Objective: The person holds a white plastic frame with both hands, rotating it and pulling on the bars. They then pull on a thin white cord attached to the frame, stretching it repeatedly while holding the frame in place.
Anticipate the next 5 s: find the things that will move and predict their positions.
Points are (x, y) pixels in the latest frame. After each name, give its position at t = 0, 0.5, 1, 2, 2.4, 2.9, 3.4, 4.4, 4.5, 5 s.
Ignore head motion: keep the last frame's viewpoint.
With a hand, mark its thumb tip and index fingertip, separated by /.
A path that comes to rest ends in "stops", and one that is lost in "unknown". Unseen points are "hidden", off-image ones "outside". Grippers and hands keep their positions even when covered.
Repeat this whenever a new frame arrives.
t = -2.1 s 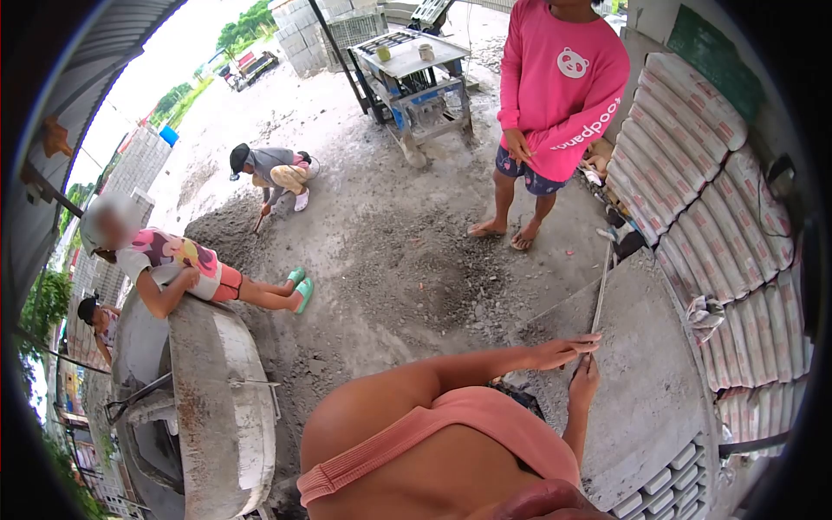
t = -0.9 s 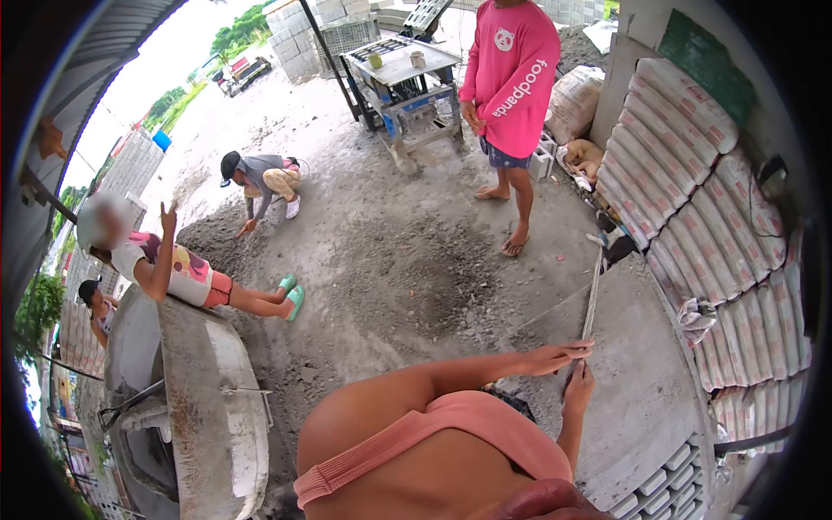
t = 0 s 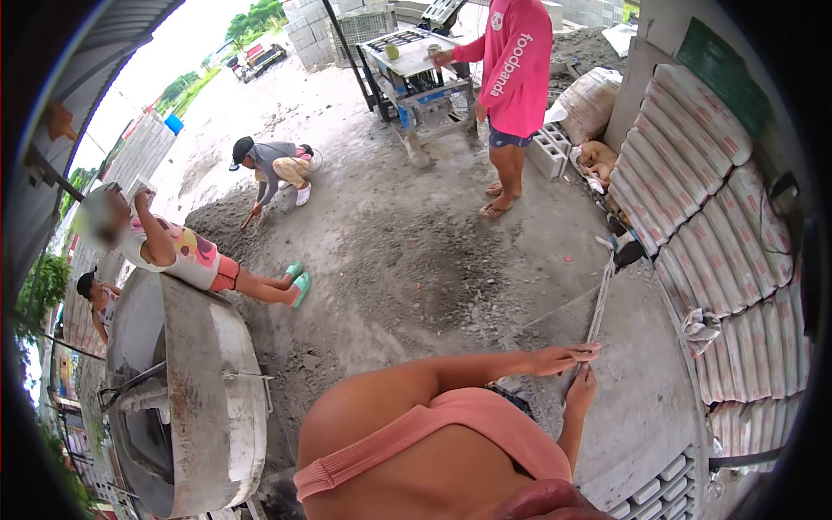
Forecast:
long whitish-grey barred frame: (595, 322) (596, 322) (595, 323) (597, 323) (597, 322) (598, 322) (598, 322) (597, 323) (598, 328) (625, 340)
left hand: (570, 362)/(595, 358) (571, 364)/(596, 357) (571, 363)/(595, 357) (574, 361)/(596, 357) (574, 362)/(598, 357) (574, 362)/(599, 358) (577, 363)/(600, 358) (577, 362)/(599, 357) (579, 362)/(600, 357) (600, 390)/(621, 372)
right hand: (585, 364)/(579, 363) (585, 364)/(578, 363) (585, 363)/(575, 365) (587, 364)/(576, 369) (585, 365)/(580, 364) (587, 364)/(581, 362) (589, 366)/(581, 364) (587, 374)/(571, 374) (590, 372)/(574, 377) (606, 381)/(599, 365)

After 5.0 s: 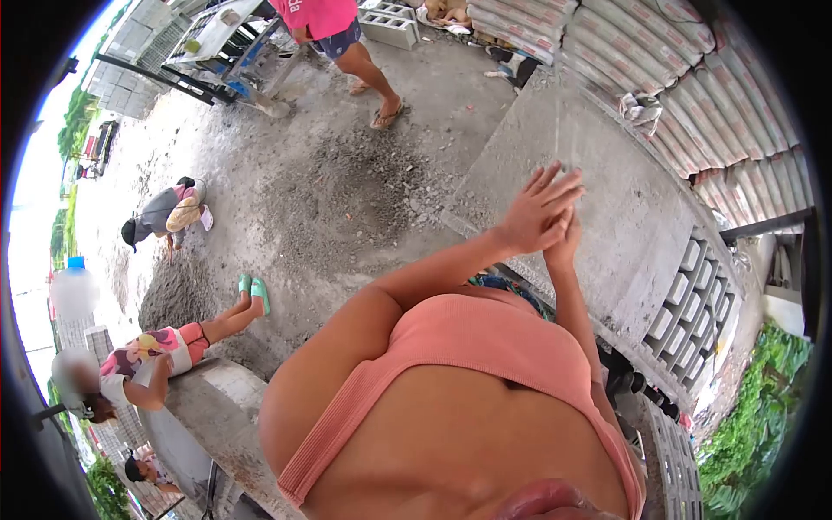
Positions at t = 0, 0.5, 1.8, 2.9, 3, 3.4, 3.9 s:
long whitish-grey barred frame: (564, 153) (536, 148) (556, 123) (517, 161) (516, 155) (513, 164) (605, 210)
left hand: (567, 220)/(579, 190) (542, 202)/(557, 184) (544, 187)/(559, 180) (522, 199)/(527, 206) (525, 193)/(531, 198) (525, 199)/(527, 209) (605, 258)/(589, 256)
right hand: (569, 205)/(552, 192) (548, 188)/(532, 189) (560, 186)/(537, 183) (525, 205)/(512, 212) (533, 198)/(516, 207) (525, 205)/(512, 220) (595, 257)/(576, 263)

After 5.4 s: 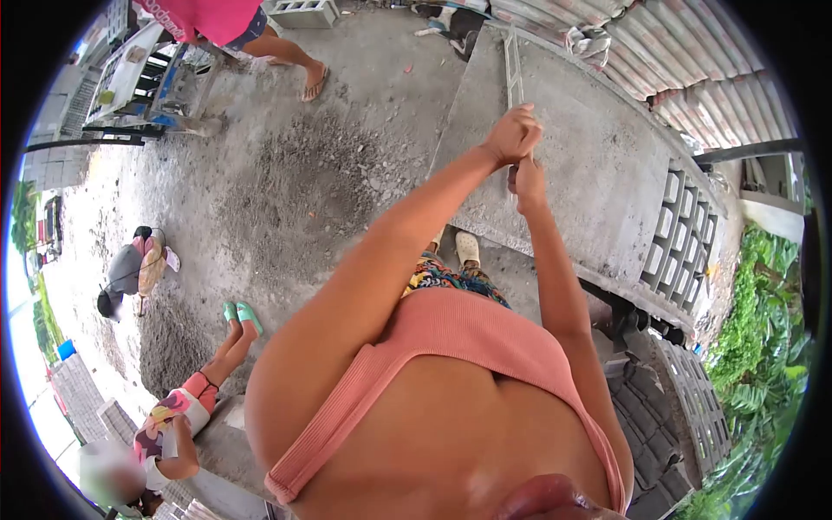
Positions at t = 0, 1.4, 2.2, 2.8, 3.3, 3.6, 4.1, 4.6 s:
long whitish-grey barred frame: (516, 99) (449, 78) (461, 105) (601, 98) (610, 97) (571, 132) (553, 134) (541, 141)
left hand: (543, 139)/(529, 147) (485, 95)/(476, 111) (490, 143)/(477, 151) (618, 150)/(591, 153) (613, 171)/(591, 162) (620, 236)/(606, 218) (618, 261)/(612, 246) (600, 289)/(594, 270)
right hand: (525, 153)/(517, 164) (477, 127)/(471, 151) (485, 171)/(486, 199) (588, 176)/(565, 197) (583, 170)/(565, 177) (562, 166)/(549, 182) (555, 177)/(546, 192) (552, 181)/(547, 193)

